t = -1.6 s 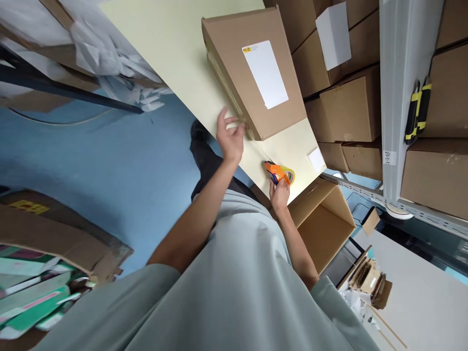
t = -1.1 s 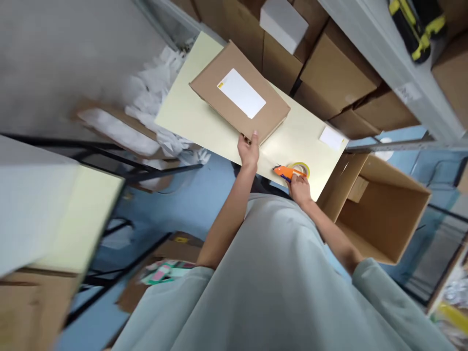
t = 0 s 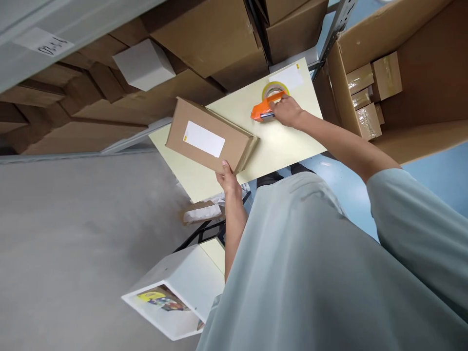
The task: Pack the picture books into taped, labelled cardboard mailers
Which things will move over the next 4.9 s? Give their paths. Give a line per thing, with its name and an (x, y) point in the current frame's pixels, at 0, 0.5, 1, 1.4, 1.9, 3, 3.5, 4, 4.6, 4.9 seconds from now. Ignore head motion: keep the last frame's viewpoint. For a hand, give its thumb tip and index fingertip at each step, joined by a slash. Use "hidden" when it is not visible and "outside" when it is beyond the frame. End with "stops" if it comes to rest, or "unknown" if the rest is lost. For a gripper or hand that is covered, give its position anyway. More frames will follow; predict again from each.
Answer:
brown cardboard mailer: (210, 137) (207, 157) (210, 159) (213, 160) (211, 165) (209, 164) (195, 162) (170, 160) (144, 183) (144, 183)
orange and blue tape dispenser: (269, 103) (250, 157) (260, 168) (273, 117) hidden (261, 129) (252, 142) (240, 129) outside outside
left hand: (221, 159)/(218, 156) (201, 173)/(188, 162) unknown
right hand: (275, 111)/(277, 106) (257, 162)/(253, 161) (267, 172)/(261, 170) (280, 121)/(280, 118) unknown

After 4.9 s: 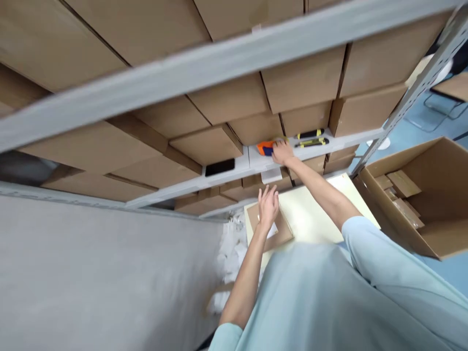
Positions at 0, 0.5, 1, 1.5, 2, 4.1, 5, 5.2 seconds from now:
brown cardboard mailer: (271, 226) (271, 219) (269, 218) (268, 218) (269, 216) (288, 210) (300, 199) (304, 203)
left hand: (275, 194)/(277, 187) (285, 231)/(284, 221) stops
right hand: (272, 153)/(274, 143) (305, 228)/(305, 225) (289, 230)/(288, 227) (289, 226)/(291, 222) (292, 223)/(291, 223) (312, 216)/(309, 211) (327, 213)/(325, 210) (333, 217)/(326, 212)

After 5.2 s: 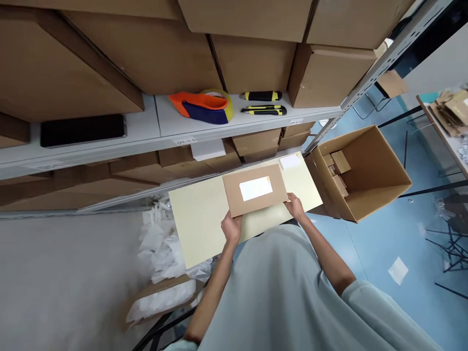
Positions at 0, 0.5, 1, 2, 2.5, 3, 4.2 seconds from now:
white label with yellow mark: (291, 161) (291, 161) (287, 160) (291, 155) (301, 157) (301, 158) (302, 162)
left hand: (241, 213)/(237, 210) (258, 190)/(249, 180) (281, 164)/(275, 164) (289, 160)/(289, 160) (291, 165)/(291, 156) (292, 166)/(291, 160) (304, 167)/(303, 170)
right hand: (286, 203)/(279, 197) (297, 173)/(296, 170) (295, 165)/(292, 163) (291, 157)/(290, 156) (309, 151)/(307, 153) (310, 152)/(308, 155) (305, 177)/(301, 178)

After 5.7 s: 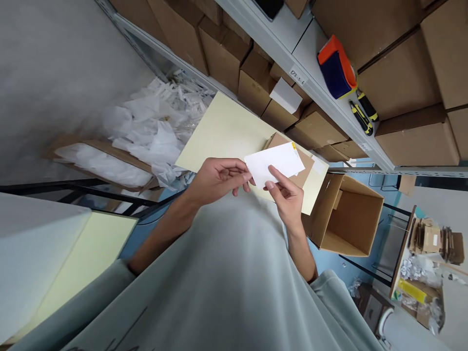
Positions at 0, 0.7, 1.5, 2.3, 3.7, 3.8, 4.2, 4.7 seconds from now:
white label with yellow mark: (274, 165) (276, 169) (257, 178) (304, 177) (292, 180) (295, 181) (298, 183) (295, 176)
right hand: (265, 182)/(265, 167) (269, 187)/(267, 174) (257, 173)/(257, 178) (311, 185)/(308, 190) (304, 180)/(299, 180) (306, 183)/(301, 181) (304, 187)/(302, 189) (308, 186)/(307, 187)

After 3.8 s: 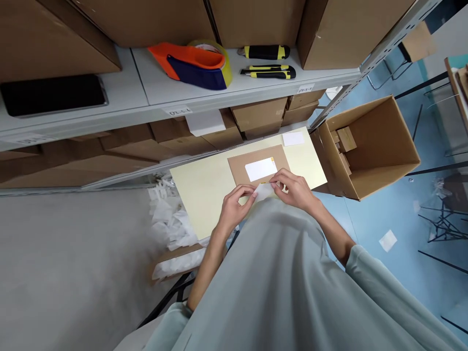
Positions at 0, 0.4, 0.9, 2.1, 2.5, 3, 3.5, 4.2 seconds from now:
white label with yellow mark: (263, 190) (270, 186) (266, 179) (260, 168) (261, 168) (260, 168) (262, 168) (260, 164)
left hand: (256, 193)/(256, 195) (265, 192)/(265, 192) (256, 181)/(249, 177) (248, 168)/(244, 170) (247, 169)/(245, 169) (254, 171)/(244, 165) (265, 179)/(256, 165) (255, 198)/(234, 184)
right hand: (272, 184)/(268, 185) (279, 183)/(279, 185) (285, 175)/(285, 177) (275, 161)/(275, 163) (276, 162)/(275, 164) (273, 160)/(273, 161) (267, 170)/(265, 157) (293, 178)/(292, 171)

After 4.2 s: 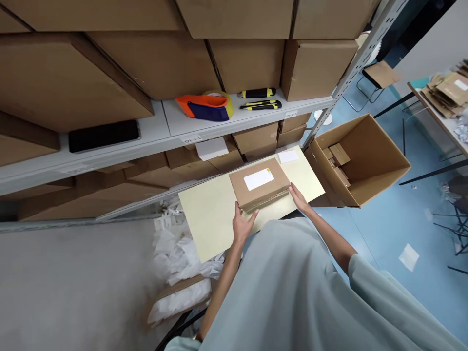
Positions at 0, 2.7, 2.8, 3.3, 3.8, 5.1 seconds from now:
brown cardboard mailer: (260, 183) (340, 179) (346, 173) hidden hidden hidden
right hand: (289, 186)/(290, 182) (340, 167)/(337, 170) (343, 162)/(339, 165) (339, 198)/(328, 197) outside outside

